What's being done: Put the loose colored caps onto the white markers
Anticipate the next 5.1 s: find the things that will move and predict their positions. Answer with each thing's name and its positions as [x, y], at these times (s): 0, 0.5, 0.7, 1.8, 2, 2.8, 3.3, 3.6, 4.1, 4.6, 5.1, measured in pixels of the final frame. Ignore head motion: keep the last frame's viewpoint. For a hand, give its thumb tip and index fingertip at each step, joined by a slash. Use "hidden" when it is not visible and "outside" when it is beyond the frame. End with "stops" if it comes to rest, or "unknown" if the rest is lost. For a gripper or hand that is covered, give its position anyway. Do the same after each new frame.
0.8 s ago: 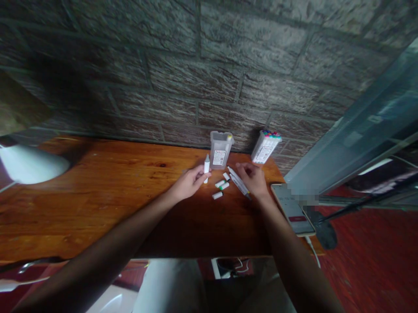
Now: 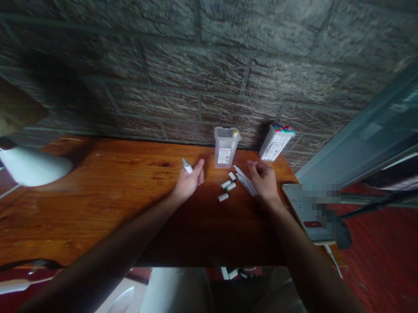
white marker with yellow ends: [189, 170] [194, 167] [196, 167] [159, 149] [174, 152] [205, 175] [210, 177] [221, 183] [225, 190] [231, 194] [226, 172]
white marker with green ends: [243, 176] [243, 176] [241, 174] [175, 148] [190, 154] hidden hidden hidden [194, 187] stops
white cap with yellow end: hidden hidden hidden hidden [233, 172] [231, 169] [225, 175] [239, 181] [244, 189] [243, 194] [248, 169]
right hand: [248, 162]/[247, 172] [246, 166]/[244, 171] [243, 177]/[245, 178] [211, 186]/[216, 195] [227, 174]/[225, 176] [235, 168]/[233, 167] [229, 173]/[228, 181] [245, 162]/[237, 176] [255, 157]/[246, 177] [248, 167]/[249, 186] [240, 163]/[239, 170]

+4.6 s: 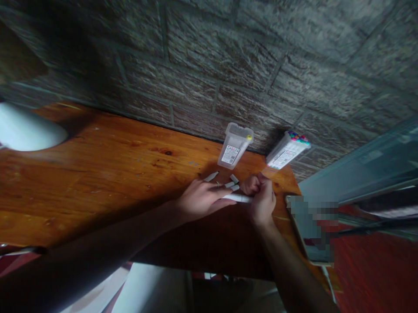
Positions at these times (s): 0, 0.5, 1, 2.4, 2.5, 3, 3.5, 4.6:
white marker with yellow ends: [235, 197] [235, 173] [237, 164] [237, 165] [242, 163] [268, 121] [247, 137] [247, 137]
white marker with green ends: [210, 178] [210, 178] [210, 178] [210, 178] [210, 178] [197, 185] [207, 178] [219, 174]
white cap with yellow end: [250, 200] [260, 175] [263, 169] [267, 168] [271, 168] [302, 113] hidden hidden
left hand: [233, 203]/[235, 195] [225, 177]/[227, 170] [215, 156]/[214, 164] [214, 156]/[214, 153] [214, 156]/[212, 154] [214, 172]/[206, 178] [219, 171]/[219, 175] [220, 174]/[224, 165]
right hand: [261, 172]/[257, 192] [253, 167]/[249, 174] [260, 168]/[253, 168] [263, 166]/[258, 168] [268, 165]/[263, 166] [289, 111]/[283, 128] [259, 150]/[257, 153] [234, 196]/[231, 196]

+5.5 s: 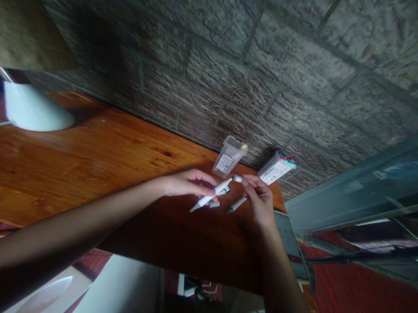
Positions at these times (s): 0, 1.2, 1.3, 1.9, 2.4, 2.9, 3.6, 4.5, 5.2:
white marker with green ends: [212, 194] [233, 178] [251, 172] [248, 174] [232, 176] [229, 176] [215, 192] [224, 198] [224, 176]
white cap with green end: [238, 178] [251, 188] hidden hidden hidden hidden hidden hidden hidden
white cap with green end: [220, 192] [220, 192] [220, 192] [217, 174] [201, 152] [204, 159] [198, 188] [201, 190] [197, 172]
left hand: [217, 197]/[223, 196] [222, 184]/[224, 178] [226, 187]/[224, 184] [218, 179]/[217, 179] [203, 153]/[208, 143] [207, 156]/[202, 154] [215, 180]/[214, 191] [219, 193]/[219, 192] [216, 172]/[208, 178]
right hand: [243, 183]/[242, 178] [242, 183]/[240, 184] [257, 177]/[254, 182] [253, 179]/[249, 185] [241, 183]/[237, 177] [238, 184]/[235, 177] [228, 188]/[219, 197] [245, 178]/[235, 193] [248, 178]/[241, 177]

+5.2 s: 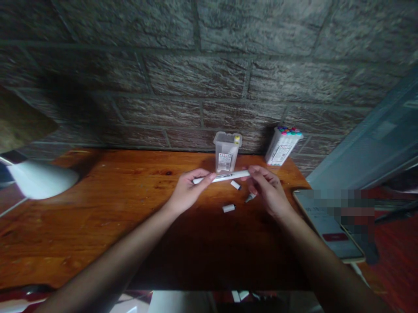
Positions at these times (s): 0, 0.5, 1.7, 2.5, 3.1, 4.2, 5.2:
white marker with green ends: [225, 177] [227, 171] [254, 117] [233, 140] stops
white marker with dark tip: [251, 197] [251, 197] [251, 197] [256, 197] [212, 186] [200, 173] [203, 183]
white cap with green end: [199, 181] [203, 170] hidden hidden hidden hidden hidden
white cap with dark end: [236, 185] [236, 185] [236, 185] [236, 185] hidden [230, 184] [219, 192]
left hand: [216, 175]/[211, 183] [207, 168]/[209, 168] [204, 167]/[203, 184] [226, 191]/[228, 194] [216, 178]/[220, 180] [203, 164]/[206, 166] [214, 178]/[215, 175]
right hand: [251, 169]/[244, 170] [253, 168]/[248, 166] [244, 125]/[250, 120] [265, 194]/[252, 190] [223, 183]/[221, 180] [231, 191]/[227, 183] [219, 193]/[227, 186]

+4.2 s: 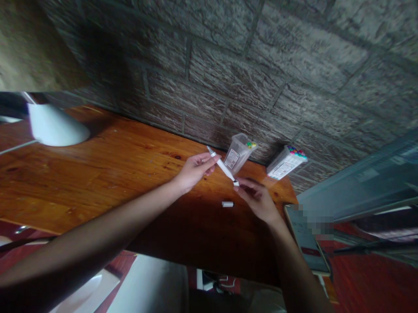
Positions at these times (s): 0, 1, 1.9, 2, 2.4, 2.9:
white marker with dark tip: [223, 166] [224, 175] [229, 183] stops
white cap with dark end: [236, 183] [224, 188] [259, 175] [259, 174] [259, 174] [254, 177]
left hand: [220, 159]/[220, 162] [227, 174]/[226, 172] [230, 188]/[234, 188] [231, 187]/[233, 187] [231, 186]/[231, 190] [231, 187]/[232, 190]
right hand: [235, 189]/[233, 182] [223, 188]/[230, 184] [262, 174]/[260, 170] [262, 174]/[261, 169] [258, 175]/[257, 169] [254, 177]/[250, 174]

